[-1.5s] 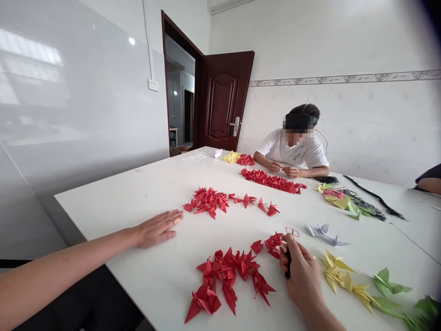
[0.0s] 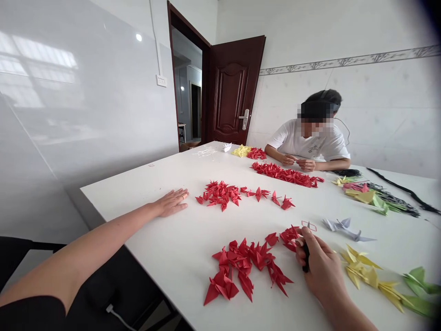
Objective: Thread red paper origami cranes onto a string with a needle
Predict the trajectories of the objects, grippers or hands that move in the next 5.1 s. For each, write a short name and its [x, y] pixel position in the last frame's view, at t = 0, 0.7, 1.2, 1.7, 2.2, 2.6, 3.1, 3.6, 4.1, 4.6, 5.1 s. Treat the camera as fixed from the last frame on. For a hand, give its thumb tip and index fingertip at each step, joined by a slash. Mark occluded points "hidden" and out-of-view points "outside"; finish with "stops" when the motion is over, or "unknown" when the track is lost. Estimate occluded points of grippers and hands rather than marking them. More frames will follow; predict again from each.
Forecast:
black thread snips: [305, 253] [307, 255] [304, 250] [305, 251] [305, 253] [304, 252] [304, 253] [305, 252] [291, 225] [291, 239] [287, 226]
red paper crane: hidden hidden hidden hidden hidden hidden hidden hidden [254, 221] [266, 226] [258, 215]
left hand: [187, 205]/[189, 194] [243, 239]/[246, 230] [242, 236]/[263, 236] [237, 217]/[250, 204] [239, 232]/[247, 226] [193, 214]/[197, 215] [171, 187]/[170, 187] [250, 238]/[255, 235] [256, 215]/[256, 209] [267, 230]/[274, 217] [259, 218]/[257, 210]

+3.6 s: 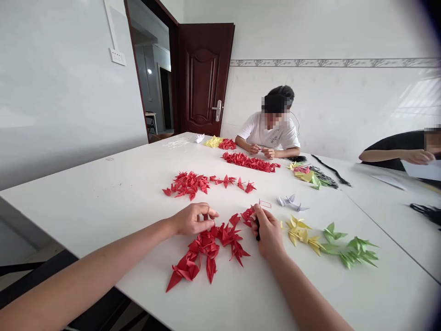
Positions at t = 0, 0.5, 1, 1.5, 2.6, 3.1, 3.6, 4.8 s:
black thread snips: [257, 227] [247, 206] [247, 218] [244, 208] [249, 204] [247, 203] [248, 203] [241, 205]
red paper crane: hidden [218, 208] [227, 211] [222, 202] [222, 211] [217, 209] stops
left hand: [212, 223]/[217, 219] [219, 201]/[220, 196] [227, 213]/[233, 201] [221, 204]/[220, 196] [220, 202]/[222, 202] [224, 198]/[224, 198] stops
right hand: [256, 205]/[251, 213] [242, 209]/[242, 217] [237, 212]/[238, 221] [239, 209]/[237, 214] [248, 204]/[244, 214] [248, 204]/[244, 213] [245, 205]/[242, 215] [239, 205]/[239, 216]

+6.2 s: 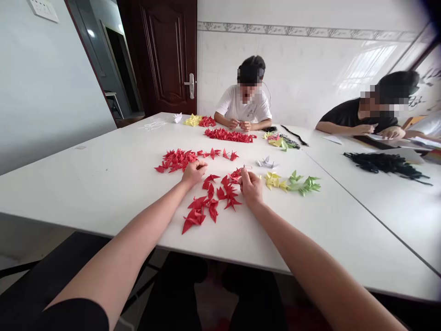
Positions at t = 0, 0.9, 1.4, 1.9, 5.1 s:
black thread snips: [244, 171] [248, 194] [248, 194] hidden hidden
left hand: [206, 169]/[208, 168] [197, 171]/[199, 171] [196, 172]/[199, 171] [195, 167]/[197, 168] [203, 167]/[205, 171]
right hand: [243, 169]/[241, 183] [254, 179]/[243, 189] [253, 179]/[243, 191] [247, 181]/[245, 190] unknown

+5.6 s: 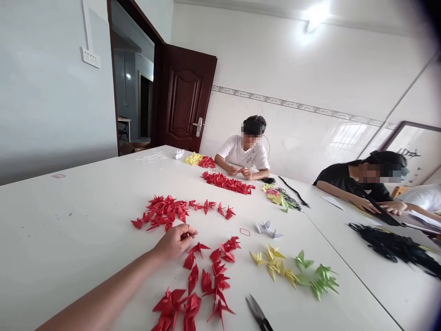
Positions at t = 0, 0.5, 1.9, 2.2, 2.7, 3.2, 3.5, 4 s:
black thread snips: [258, 314] [258, 314] [245, 274] [235, 245] [227, 256] [224, 257] [226, 257] [242, 244]
red paper crane: [198, 248] [199, 248] [205, 226] [208, 227] [213, 240] [214, 242] [214, 239] [195, 219]
left hand: [193, 239]/[198, 237] [195, 252]/[202, 249] [203, 227]/[205, 219] [206, 231]/[208, 228] [213, 239]/[217, 238] [213, 241]/[218, 241] [213, 239]/[217, 238] [200, 225]/[193, 208]

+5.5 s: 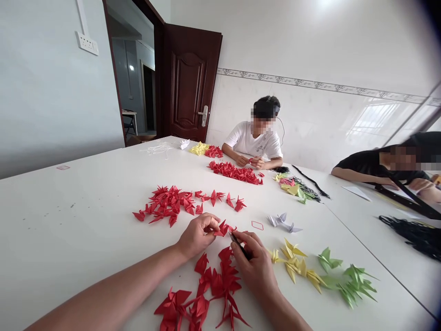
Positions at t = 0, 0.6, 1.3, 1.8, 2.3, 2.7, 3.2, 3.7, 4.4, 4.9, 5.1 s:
black thread snips: [241, 246] [249, 241] [246, 238] [244, 244] [239, 250] [240, 248] [242, 245] [248, 238] [239, 243] [248, 237] [244, 233]
red paper crane: [222, 229] [223, 229] [214, 220] [230, 236] [222, 231] [223, 234] [221, 232] [210, 212] [212, 209] stops
red paper crane: hidden hidden hidden hidden hidden hidden hidden [221, 254] [230, 244] [238, 237] [229, 234]
left hand: [216, 234]/[220, 234] [215, 234]/[219, 236] [212, 223]/[213, 215] [226, 244]/[232, 229] [224, 235]/[226, 234] [225, 239]/[228, 237] [222, 235]/[225, 234] [212, 216]/[206, 203] [219, 230]/[224, 224] [224, 240]/[230, 228] [228, 245]/[236, 234]
right hand: [235, 243]/[231, 234] [241, 236]/[243, 233] [241, 237]/[241, 242] [235, 238]/[235, 241] [231, 244]/[229, 240] [231, 242]/[226, 242] [235, 240]/[231, 238] [244, 237]/[242, 232] [239, 243]/[232, 239] [240, 232]/[235, 231] [235, 232]/[230, 231]

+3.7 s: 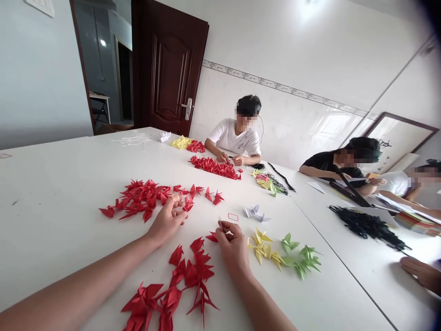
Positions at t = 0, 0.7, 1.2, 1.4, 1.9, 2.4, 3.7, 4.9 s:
black thread snips: [223, 228] [215, 233] [222, 227] [219, 224] [217, 221] [215, 237] [232, 229] [234, 225]
red paper crane: [197, 245] [206, 235] [213, 228] [205, 225] [201, 225] [198, 225] [189, 207] [187, 205]
left hand: [189, 209]/[184, 196] [196, 222]/[201, 217] [200, 231]/[207, 220] [203, 236]/[212, 225] [202, 231]/[201, 226] [201, 227]/[197, 224] [192, 213]/[190, 205] [200, 235]/[207, 222]
right hand: [220, 227]/[218, 224] [215, 233]/[208, 231] [216, 223]/[211, 222] [210, 223]/[206, 223] [215, 225]/[210, 222] [207, 233]/[202, 232] [226, 224]/[226, 221] [225, 220]/[223, 222]

